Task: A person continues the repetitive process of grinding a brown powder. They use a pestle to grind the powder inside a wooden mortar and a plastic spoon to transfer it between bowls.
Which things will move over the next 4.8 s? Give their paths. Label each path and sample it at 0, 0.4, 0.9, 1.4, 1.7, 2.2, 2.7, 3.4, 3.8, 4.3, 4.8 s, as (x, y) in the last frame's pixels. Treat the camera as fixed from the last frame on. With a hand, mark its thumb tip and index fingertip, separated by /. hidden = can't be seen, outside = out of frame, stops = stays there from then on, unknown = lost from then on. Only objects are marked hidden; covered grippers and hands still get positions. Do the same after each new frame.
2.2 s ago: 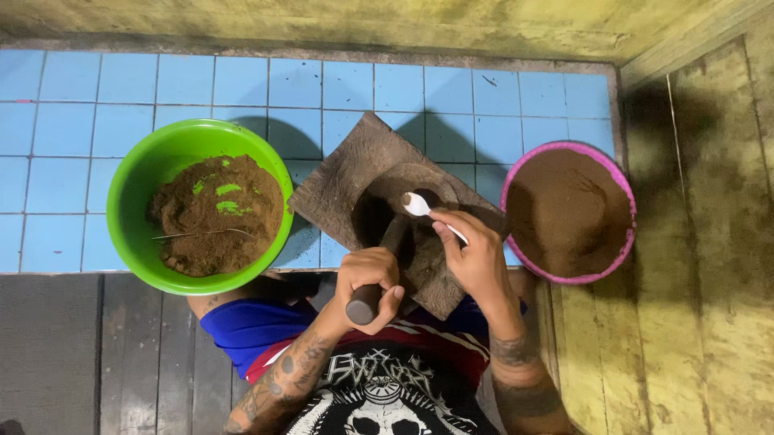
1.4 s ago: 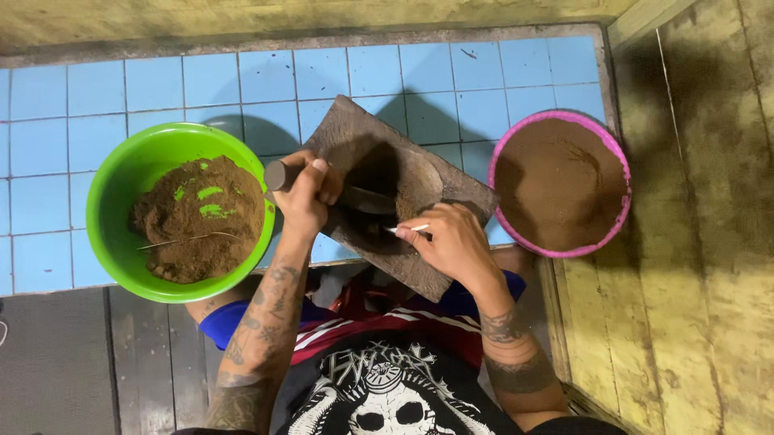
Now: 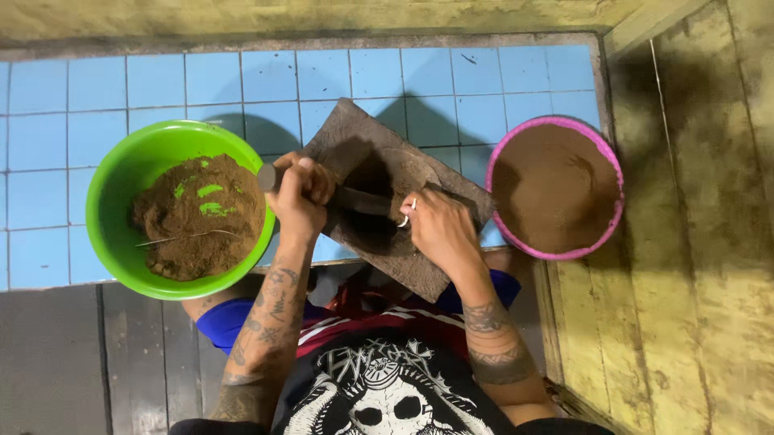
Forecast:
dark wooden pestle: (333, 193) (359, 253) (375, 257) (380, 273) (370, 255) (359, 286) (370, 261) (378, 256) (366, 296) (380, 258) (371, 253)
white plastic spoon: (408, 214) (407, 206) (403, 188) (401, 196) (403, 187) (397, 201) (391, 207) (406, 190) (399, 195) (389, 201) (400, 194)
left hand: (310, 164)/(305, 189) (364, 294)/(350, 307) (400, 280)/(384, 292) (406, 320)/(383, 339) (394, 275)/(378, 291) (393, 353)/(363, 361) (402, 288)/(385, 305) (408, 288)/(391, 300) (409, 362)/(368, 365) (414, 294)/(398, 303) (398, 288)/(382, 296)
right hand: (406, 213)/(409, 210) (424, 219)/(405, 208) (408, 197)/(394, 192) (393, 191)/(388, 195) (401, 197)/(394, 198) (400, 192)/(393, 206) (400, 216)/(387, 215) (406, 198)/(401, 200) (395, 216)/(390, 227) (391, 209)/(383, 209) (400, 192)/(396, 197)

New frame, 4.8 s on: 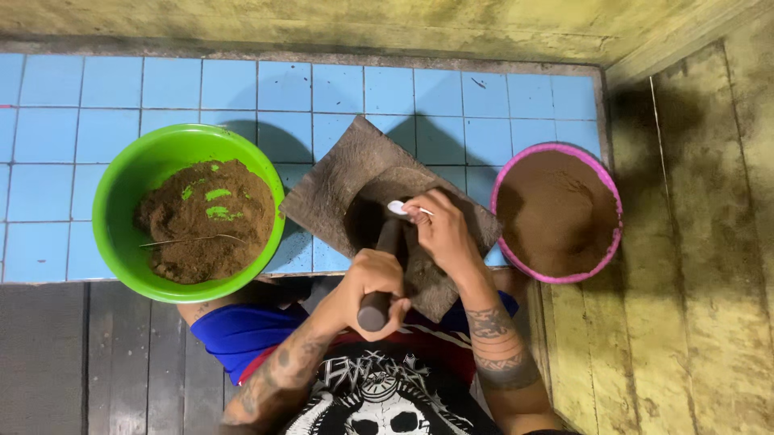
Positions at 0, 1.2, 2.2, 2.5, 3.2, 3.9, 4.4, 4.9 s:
dark wooden pestle: (382, 267) (388, 276) (382, 291) (388, 266) (385, 287) (346, 273) (390, 269) (382, 269)
white plastic spoon: (409, 209) (403, 212) (403, 212) (413, 202) (410, 207) (406, 226) (411, 209) (416, 200)
left hand: (408, 304)/(391, 310) (425, 312)/(399, 328) (418, 342)/(392, 354) (416, 303)/(397, 310) (414, 344)/(382, 353) (360, 278)/(347, 306) (421, 296)/(401, 311) (405, 298)/(383, 312)
right hand: (409, 208)/(405, 212) (418, 220)/(403, 221) (402, 211)/(398, 210) (412, 208)/(406, 211) (410, 208)/(407, 206) (400, 222)/(406, 227) (415, 215)/(402, 216) (415, 201)/(410, 202)

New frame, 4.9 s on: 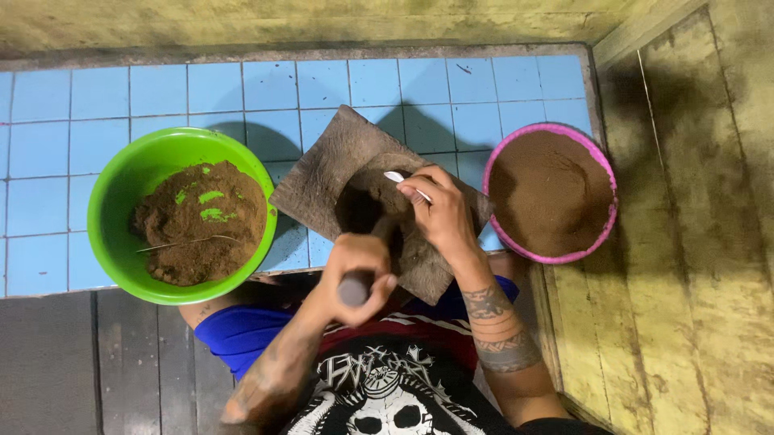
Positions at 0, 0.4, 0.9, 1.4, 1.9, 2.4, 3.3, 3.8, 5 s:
dark wooden pestle: (371, 251) (363, 263) (364, 247) (367, 287) (376, 261) (380, 252) (380, 254) (377, 278) (374, 256)
white plastic spoon: (406, 185) (391, 211) (412, 191) (389, 219) (390, 205) (405, 191) (391, 200) (408, 188) (406, 201)
left hand: (395, 278)/(375, 294) (389, 288)/(376, 306) (387, 268)/(372, 284) (402, 333)/(368, 348) (407, 290)/(385, 306) (410, 284)/(390, 292) (412, 285)/(393, 295) (419, 344)/(387, 350) (402, 284)/(385, 301)
right hand: (405, 186)/(401, 188) (405, 218)/(388, 217) (412, 187)/(410, 194) (386, 218)/(385, 226) (415, 216)/(381, 209) (407, 190)/(400, 189) (395, 203)/(386, 195) (411, 180)/(405, 181) (398, 198)/(408, 199)

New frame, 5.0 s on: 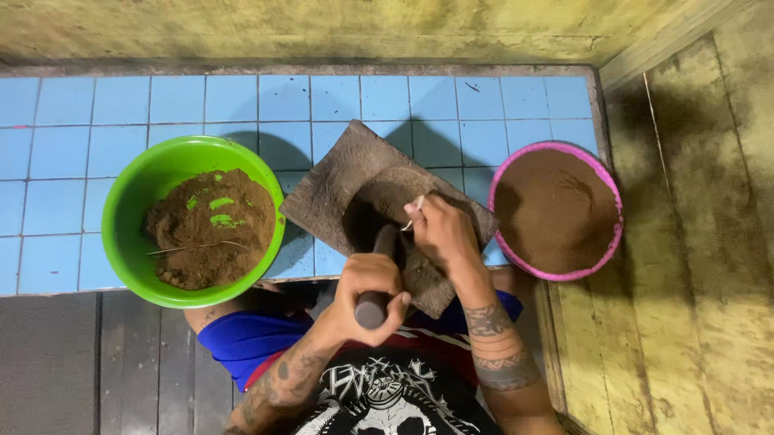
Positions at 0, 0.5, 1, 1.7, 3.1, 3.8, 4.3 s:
dark wooden pestle: (380, 268) (382, 256) (381, 292) (373, 281) (377, 263) (381, 262) (383, 257)
white plastic spoon: (412, 214) (401, 205) (398, 220) (401, 220) (400, 216) (403, 204) (431, 197)
left hand: (407, 296)/(390, 313) (412, 286)/(392, 299) (423, 354)/(385, 361) (398, 324)/(376, 349) (402, 288)/(385, 310) (409, 288)/(391, 304) (408, 281)/(388, 296)
right hand: (404, 211)/(414, 212) (414, 214)/(395, 207) (403, 221)/(390, 226) (399, 219)/(400, 224) (412, 218)/(399, 219) (405, 206)/(399, 202) (431, 192)/(430, 197)

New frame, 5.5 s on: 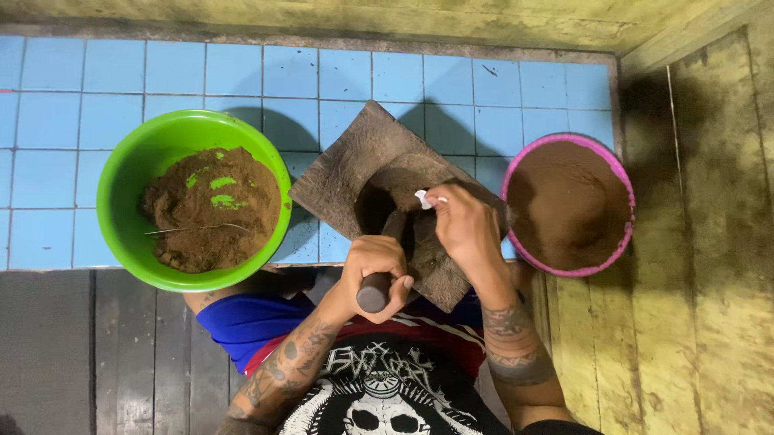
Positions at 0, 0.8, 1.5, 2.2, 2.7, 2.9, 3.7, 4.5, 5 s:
dark wooden pestle: (385, 254) (398, 281) (397, 284) (393, 301) (400, 263) (393, 289) (400, 273) (392, 268) (383, 277)
white plastic spoon: (431, 199) (425, 196) (411, 216) (421, 211) (420, 192) (411, 214) (408, 214) (416, 212) (418, 217)
left hand: (413, 276)/(394, 293) (429, 316)/(392, 332) (424, 337)/(398, 348) (427, 376)/(382, 380) (432, 298)/(415, 308) (417, 340)/(392, 357) (437, 307)/(403, 324) (421, 295)/(403, 307) (411, 309)/(394, 318)
right hand: (435, 199)/(427, 200) (428, 198)/(419, 195) (416, 219)/(403, 221) (431, 217)/(407, 215) (434, 211)/(419, 206) (422, 217)/(418, 227) (426, 221)/(402, 217) (405, 218)/(413, 220) (413, 208)/(411, 212)

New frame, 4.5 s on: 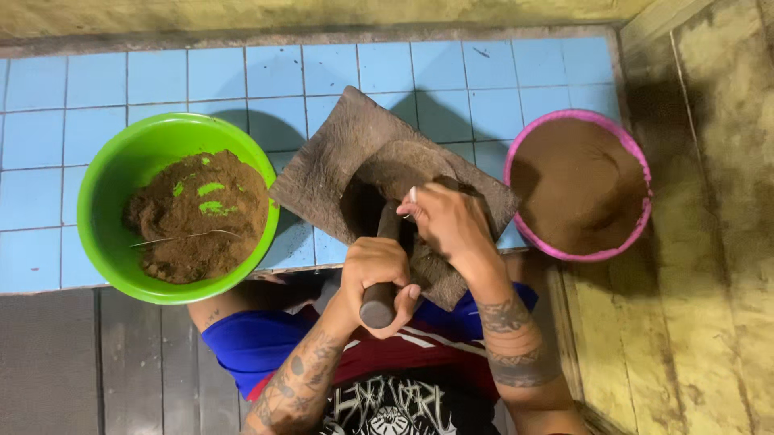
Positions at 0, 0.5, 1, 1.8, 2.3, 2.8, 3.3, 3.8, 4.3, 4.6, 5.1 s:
dark wooden pestle: (383, 255) (375, 267) (374, 264) (396, 247) (397, 255) (408, 280) (390, 258) (381, 247) (373, 278) (394, 243) (385, 334)
white plastic spoon: (411, 198) (415, 204) (404, 190) (392, 172) (415, 185) (423, 174) (404, 183) (402, 178) (408, 184) (411, 166) (401, 199)
left hand: (418, 282)/(400, 299) (408, 299)/(391, 312) (408, 295)/(391, 306) (428, 272)/(406, 289) (425, 278)/(402, 296) (447, 318)/(400, 342) (418, 277)/(398, 297) (408, 267)/(387, 286) (412, 343)/(372, 354) (430, 265)/(404, 281) (427, 410)/(389, 412)
right hand: (400, 206)/(409, 208) (407, 194)/(406, 200) (408, 185)/(405, 185) (396, 170)/(387, 180) (412, 178)/(414, 183) (427, 165)/(419, 166) (405, 195)/(404, 195) (406, 180)/(394, 185) (406, 180)/(402, 194) (434, 169)/(410, 173) (409, 195)/(398, 208)

